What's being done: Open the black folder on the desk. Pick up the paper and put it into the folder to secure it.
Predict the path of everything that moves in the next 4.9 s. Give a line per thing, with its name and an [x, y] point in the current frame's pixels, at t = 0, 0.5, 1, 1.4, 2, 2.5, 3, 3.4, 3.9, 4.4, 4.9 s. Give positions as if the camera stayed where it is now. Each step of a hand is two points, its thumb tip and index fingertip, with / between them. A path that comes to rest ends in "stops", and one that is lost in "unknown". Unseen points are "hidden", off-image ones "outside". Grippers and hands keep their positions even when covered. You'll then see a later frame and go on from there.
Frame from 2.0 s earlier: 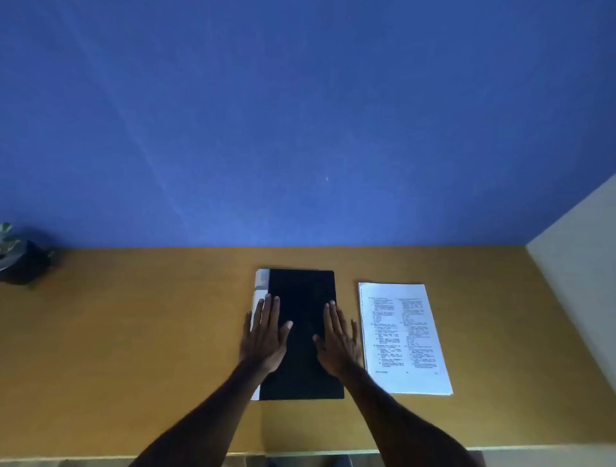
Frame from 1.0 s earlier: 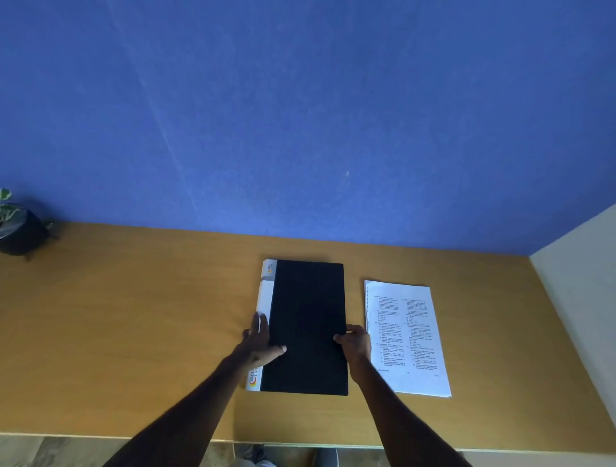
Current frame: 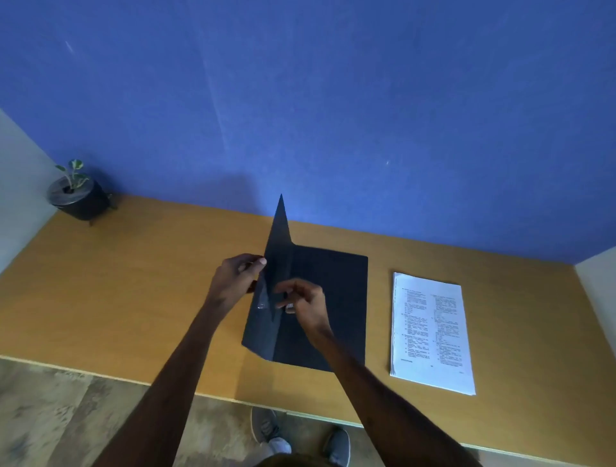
black folder with white spine: [303, 303] [278, 298] stops
left hand: [263, 259]/[265, 261] [196, 275]/[195, 269] [193, 295]/[196, 294] [225, 296]/[220, 282] [291, 305]/[284, 270] [294, 302]/[284, 270] [293, 271]/[294, 277] [289, 266]/[294, 268] [293, 263]/[296, 267] [326, 271]/[331, 266] [400, 323]/[398, 307]
right hand: [295, 298]/[280, 290] [262, 338]/[262, 308] [258, 346]/[259, 314] [291, 322]/[294, 293] [320, 326]/[331, 292] [321, 326]/[330, 292] [320, 325]/[330, 292] [320, 326]/[331, 292] [320, 326]/[330, 293] [367, 321]/[378, 290] [463, 342]/[471, 318]

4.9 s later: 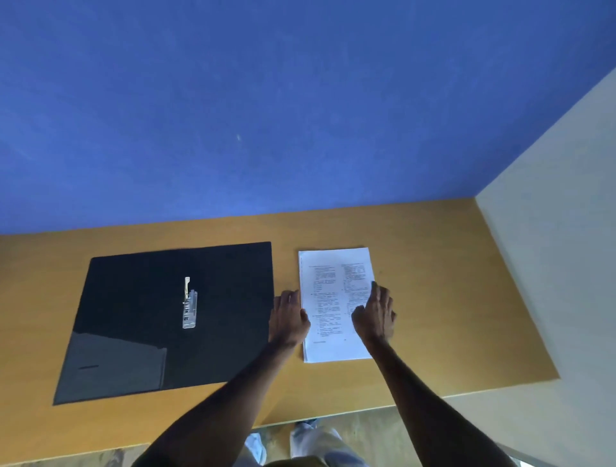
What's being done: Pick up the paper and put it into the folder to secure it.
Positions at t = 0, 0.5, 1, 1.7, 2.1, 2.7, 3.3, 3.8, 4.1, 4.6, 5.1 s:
stack of printed white paper: [337, 304] [340, 306] [339, 307] [336, 275] [347, 267] [327, 259] [330, 271] [341, 270] [348, 278] [348, 265] [330, 269]
left hand: [301, 312]/[300, 294] [316, 317]/[307, 295] [315, 321]/[309, 302] [304, 276]/[309, 269] [312, 273]/[318, 258] [307, 288]/[310, 282] [291, 269]/[295, 261] [298, 270]/[299, 264] [308, 279]/[310, 272] [303, 260]/[304, 256] [287, 243]/[289, 242]
right hand: [365, 313]/[373, 285] [371, 312]/[382, 301] [367, 307]/[367, 298] [370, 290]/[366, 276] [372, 283]/[369, 270] [379, 278]/[370, 264] [378, 264]/[375, 256] [388, 291]/[386, 282] [392, 296]/[392, 289] [397, 287]/[393, 279] [344, 259]/[340, 256]

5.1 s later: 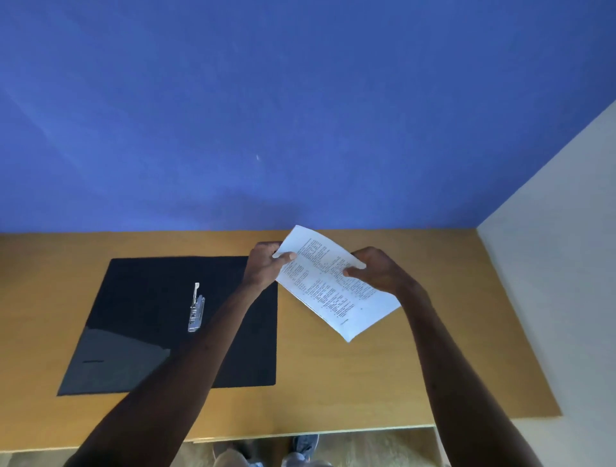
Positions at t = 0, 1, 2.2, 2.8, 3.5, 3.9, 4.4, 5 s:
stack of printed white paper: [332, 282] [240, 315] [228, 318] stops
left hand: [293, 253]/[295, 253] [198, 343]/[201, 333] [184, 343]/[188, 332] [184, 346]/[187, 332] [184, 345]/[189, 334] [177, 347]/[177, 336] [192, 391]/[192, 383] [219, 375]/[217, 371]
right hand: [345, 272]/[341, 269] [257, 316]/[258, 318] [246, 313]/[252, 307] [253, 321]/[269, 311] [266, 324]/[267, 316] [271, 323]/[267, 320] [255, 292]/[243, 280] [242, 271]/[229, 256]

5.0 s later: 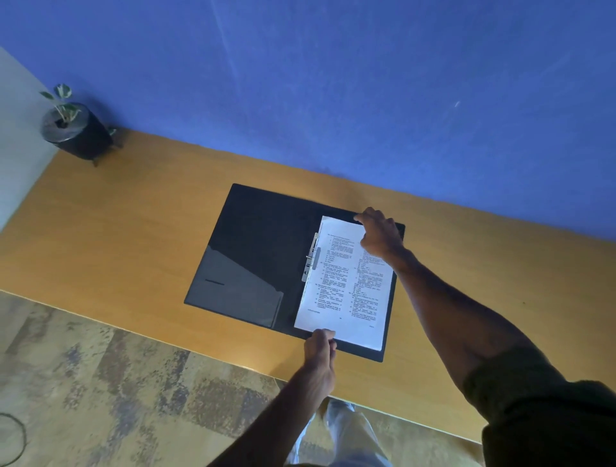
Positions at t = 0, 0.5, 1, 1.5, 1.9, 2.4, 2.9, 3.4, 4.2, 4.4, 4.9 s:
left hand: [336, 340]/[335, 336] [336, 335]/[336, 333] [325, 344]/[326, 345] [303, 311]/[296, 293] [306, 315]/[301, 297] [306, 316]/[303, 298] [290, 292]/[292, 273] [298, 256]/[302, 236] [309, 240]/[319, 231] [308, 242]/[314, 238] [304, 263]/[307, 265]
right hand: [373, 237]/[359, 215] [369, 237]/[358, 219] [374, 240]/[367, 215] [401, 311]/[395, 293] [397, 312]/[393, 297] [391, 315]/[389, 300] [352, 297]/[362, 265] [330, 298]/[345, 260] stops

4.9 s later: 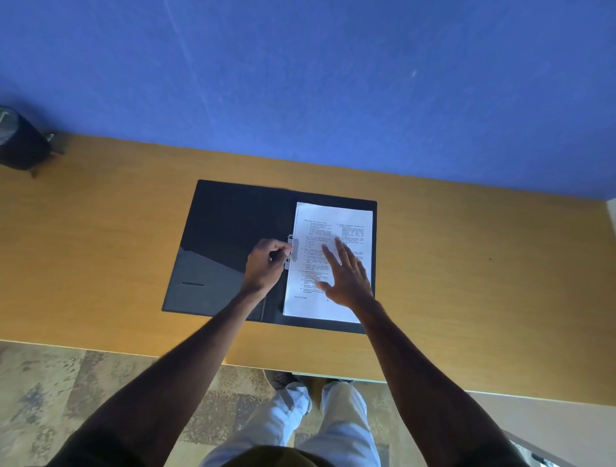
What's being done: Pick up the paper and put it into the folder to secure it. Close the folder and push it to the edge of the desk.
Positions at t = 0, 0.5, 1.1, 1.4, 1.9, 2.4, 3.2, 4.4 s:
black folder with white spine: [277, 254] [277, 254] [277, 254] [277, 254] [280, 258] [277, 258] [323, 262] [336, 258]
left hand: [285, 248]/[289, 250] [291, 259]/[270, 233] [286, 260]/[267, 233] [248, 263]/[230, 242] [198, 282]/[169, 262] [178, 258]/[180, 268] [278, 244]/[281, 249] [335, 280]/[334, 250]
right hand: [317, 281]/[326, 242] [318, 280]/[326, 242] [317, 279]/[327, 242] [317, 279]/[328, 242] [250, 282]/[246, 250] [247, 294]/[243, 259] [295, 205]/[297, 230] [361, 280]/[372, 249]

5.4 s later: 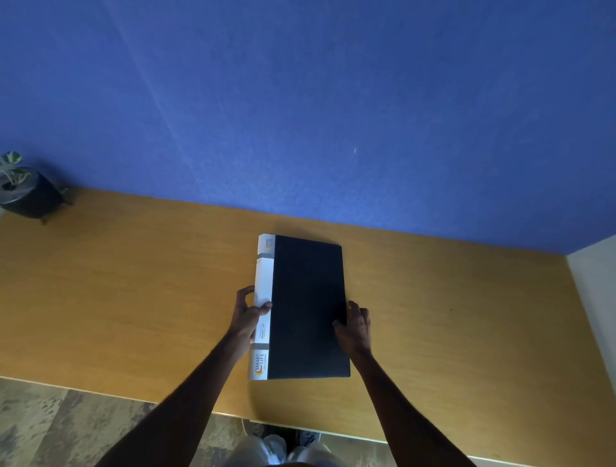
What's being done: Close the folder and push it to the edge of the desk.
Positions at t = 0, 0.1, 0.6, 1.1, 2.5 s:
black folder with white spine: [301, 307] [299, 306] [254, 293] [170, 275] [144, 251]
left hand: [274, 309]/[260, 293] [271, 308]/[258, 292] [217, 296]/[210, 278] [127, 270]/[129, 260] [103, 248]/[101, 235]
right hand: [340, 323]/[350, 304] [341, 316]/[347, 305] [299, 289]/[297, 289] [209, 268]/[218, 264] [178, 252]/[187, 248]

